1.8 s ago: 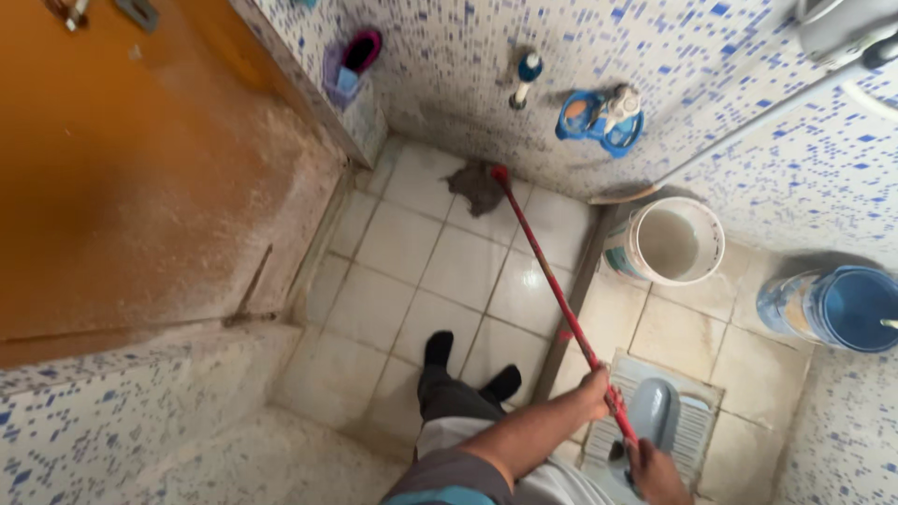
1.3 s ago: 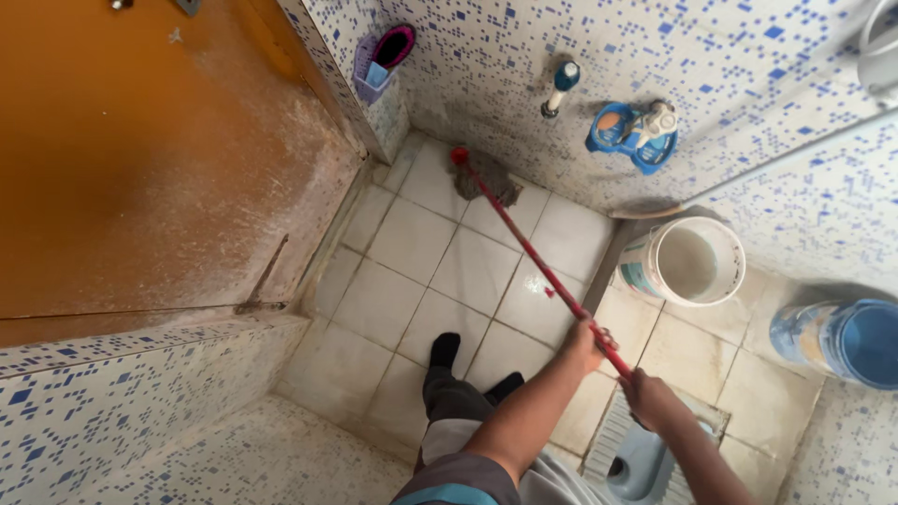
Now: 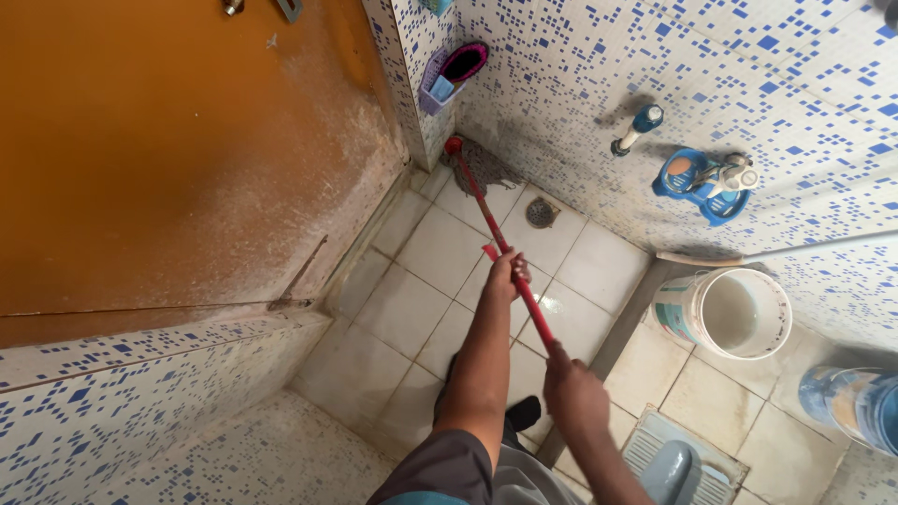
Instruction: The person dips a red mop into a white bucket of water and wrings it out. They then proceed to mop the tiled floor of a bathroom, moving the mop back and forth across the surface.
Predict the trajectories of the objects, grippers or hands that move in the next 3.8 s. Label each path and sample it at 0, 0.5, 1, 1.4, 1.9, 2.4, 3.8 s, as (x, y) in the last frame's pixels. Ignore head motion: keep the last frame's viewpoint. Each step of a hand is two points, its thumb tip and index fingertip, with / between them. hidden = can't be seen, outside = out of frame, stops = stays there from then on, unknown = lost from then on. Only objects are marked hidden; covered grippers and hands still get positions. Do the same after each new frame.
red-handled string mop: (492, 226) (474, 224) (436, 287) (428, 309) (438, 279) (462, 248) (647, 354)
left hand: (514, 242)/(519, 254) (514, 236)/(516, 248) (467, 285)/(477, 295) (463, 314)/(482, 315) (476, 298)/(496, 304) (495, 269)/(504, 280) (677, 402)/(695, 430)
right hand: (552, 363)/(557, 344) (591, 334)/(584, 316) (579, 364)/(563, 344) (583, 372)/(581, 355) (591, 382)/(588, 366) (579, 371)/(587, 364) outside

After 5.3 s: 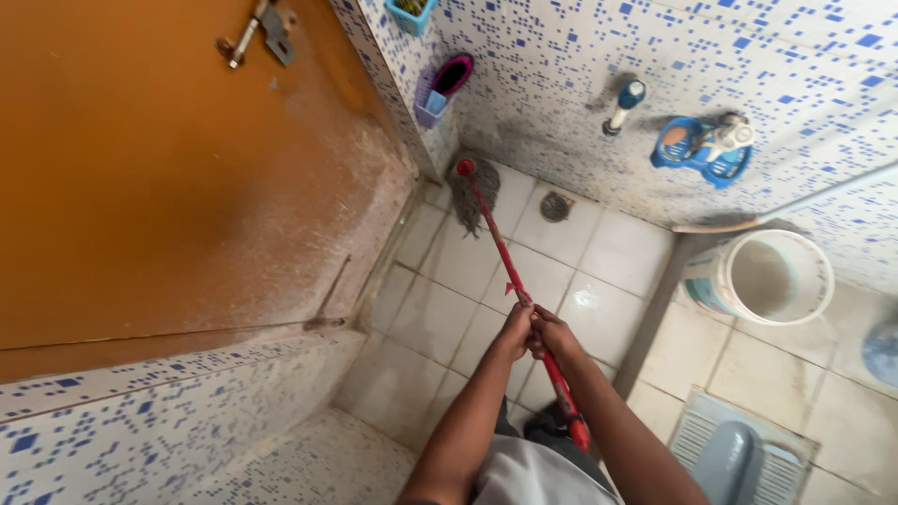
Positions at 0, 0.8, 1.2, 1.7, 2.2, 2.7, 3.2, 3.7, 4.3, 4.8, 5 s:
red-handled string mop: (508, 262) (589, 336) (546, 266) (546, 289) (527, 313) (483, 257) (547, 315) (601, 329) (527, 252) (478, 256) (470, 256)
left hand: (533, 305)/(537, 317) (652, 433)/(664, 446) (574, 307)/(588, 311) (581, 334)/(581, 352) (589, 401)/(582, 387) (514, 302)/(512, 290) (572, 381)/(579, 366) (586, 394)/(595, 375) (530, 286)/(526, 274) (483, 314)/(490, 318) (474, 318)/(479, 325)
right hand: (537, 320)/(532, 308) (638, 450)/(628, 444) (564, 330)/(569, 313) (573, 363)/(576, 341) (581, 422)/(579, 406) (510, 335)/(514, 324) (600, 434)/(595, 417) (650, 428)/(649, 404) (545, 303)/(548, 288) (491, 275)/(490, 281) (472, 271)/(472, 283)

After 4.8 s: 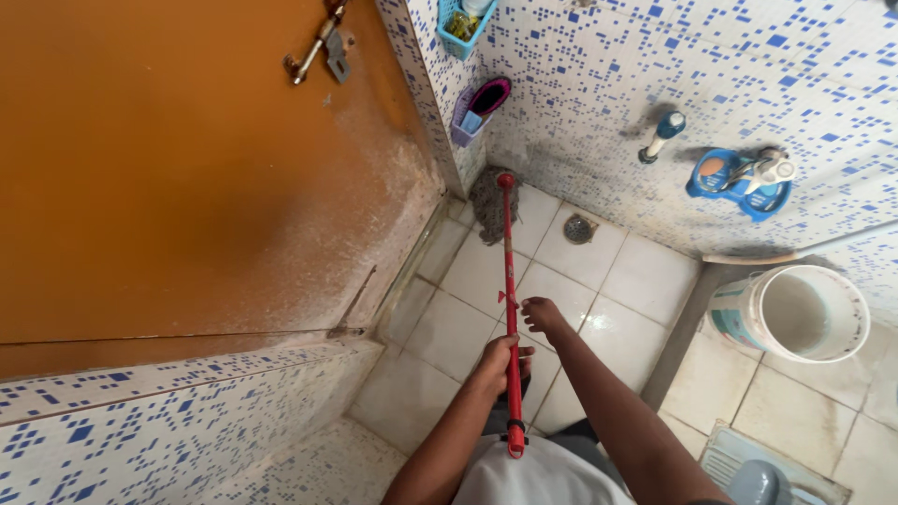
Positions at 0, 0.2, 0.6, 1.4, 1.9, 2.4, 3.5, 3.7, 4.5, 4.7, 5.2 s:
red-handled string mop: (509, 278) (502, 277) (504, 266) (508, 257) (519, 266) (590, 306) (509, 278) (474, 281) (455, 285) (466, 292) (555, 330)
left hand: (513, 337)/(520, 341) (505, 340)/(509, 347) (509, 342)/(516, 348) (516, 331)/(521, 340) (523, 339)/(528, 356) (573, 389)/(571, 406) (472, 354)/(464, 359) (446, 360)/(443, 363) (451, 357)/(457, 373) (452, 366)/(453, 385) (512, 388)/(504, 405)
right hand: (522, 298)/(520, 303) (502, 292)/(502, 305) (499, 287)/(500, 293) (517, 282)/(500, 296) (511, 293)/(515, 305) (573, 330)/(572, 343) (486, 301)/(481, 313) (453, 307)/(451, 318) (444, 311)/(447, 321) (454, 318)/(455, 332) (532, 344)/(526, 359)

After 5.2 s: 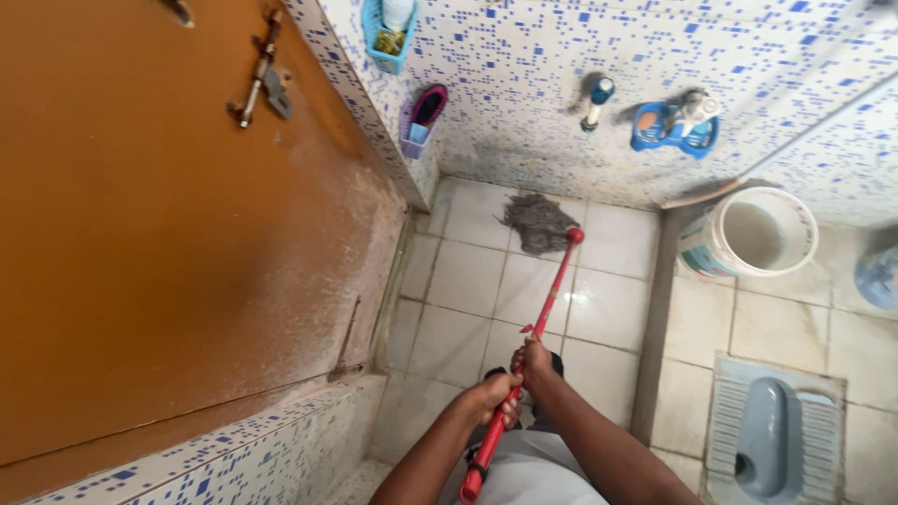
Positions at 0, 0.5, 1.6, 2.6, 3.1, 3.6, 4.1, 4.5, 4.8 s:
red-handled string mop: (546, 309) (561, 310) (422, 319) (534, 313) (607, 319) (533, 315) (427, 306) (421, 311) (468, 304)
left hand: (520, 375)/(517, 393) (536, 367)/(540, 385) (440, 389)/(444, 401) (538, 410)/(538, 415) (591, 385)/(581, 385) (512, 394)/(502, 398) (455, 384)/(449, 391) (455, 386)/(454, 383) (490, 392)/(491, 385)
right hand: (528, 328)/(526, 344) (544, 328)/(542, 339) (419, 346)/(423, 356) (522, 340)/(526, 351) (581, 335)/(581, 345) (510, 341)/(506, 350) (424, 338)/(430, 348) (422, 337)/(427, 346) (463, 331)/(468, 341)

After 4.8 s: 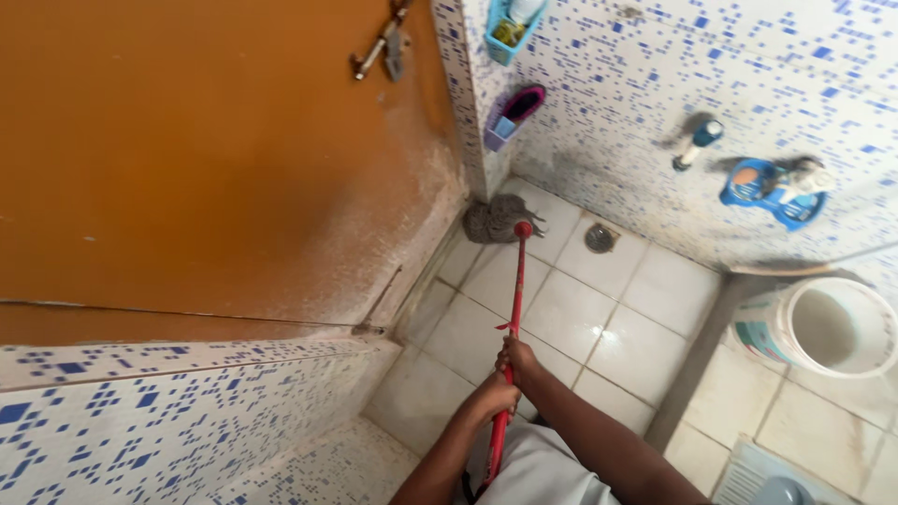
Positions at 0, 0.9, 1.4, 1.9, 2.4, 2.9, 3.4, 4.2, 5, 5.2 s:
red-handled string mop: (516, 306) (646, 368) (560, 325) (470, 282) (479, 269) (497, 247) (559, 278) (637, 340) (488, 301) (452, 294)
left hand: (514, 399)/(517, 392) (603, 436)/(596, 430) (515, 396)/(507, 398) (460, 360)/(457, 365) (463, 349)/(463, 341) (488, 321)/(488, 318) (544, 371)/(547, 353) (584, 407)/(581, 403) (468, 390)/(465, 382) (447, 385)/(445, 381)
right hand: (503, 331)/(505, 342) (611, 376)/(607, 386) (526, 337)/(522, 349) (454, 305)/(454, 318) (467, 287)/(461, 303) (484, 266)/(481, 277) (546, 299)/(545, 312) (606, 347)/(601, 355) (464, 329)/(464, 338) (438, 328)/(440, 337)

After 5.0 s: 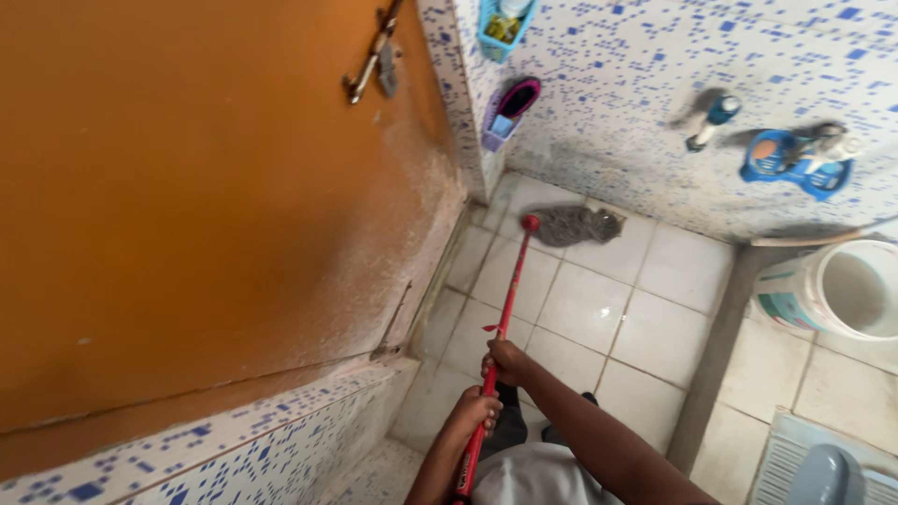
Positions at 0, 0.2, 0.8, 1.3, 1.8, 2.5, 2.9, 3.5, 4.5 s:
red-handled string mop: (507, 309) (469, 306) (490, 315) (633, 347) (683, 371) (529, 310) (463, 312) (506, 314) (684, 371)
left hand: (499, 404)/(495, 395) (478, 402)/(475, 397) (498, 420)/(481, 397) (593, 449)/(586, 439) (619, 431)/(611, 428) (498, 401)/(498, 395) (472, 402)/(471, 399) (516, 417)/(502, 395) (627, 446)/(623, 436)
right hand: (486, 340)/(487, 349) (458, 342)/(461, 351) (483, 346)/(484, 358) (599, 370)/(599, 380) (632, 375)/(632, 383) (499, 340)/(498, 345) (452, 348)/(454, 350) (496, 345)/(496, 354) (637, 381)/(635, 389)

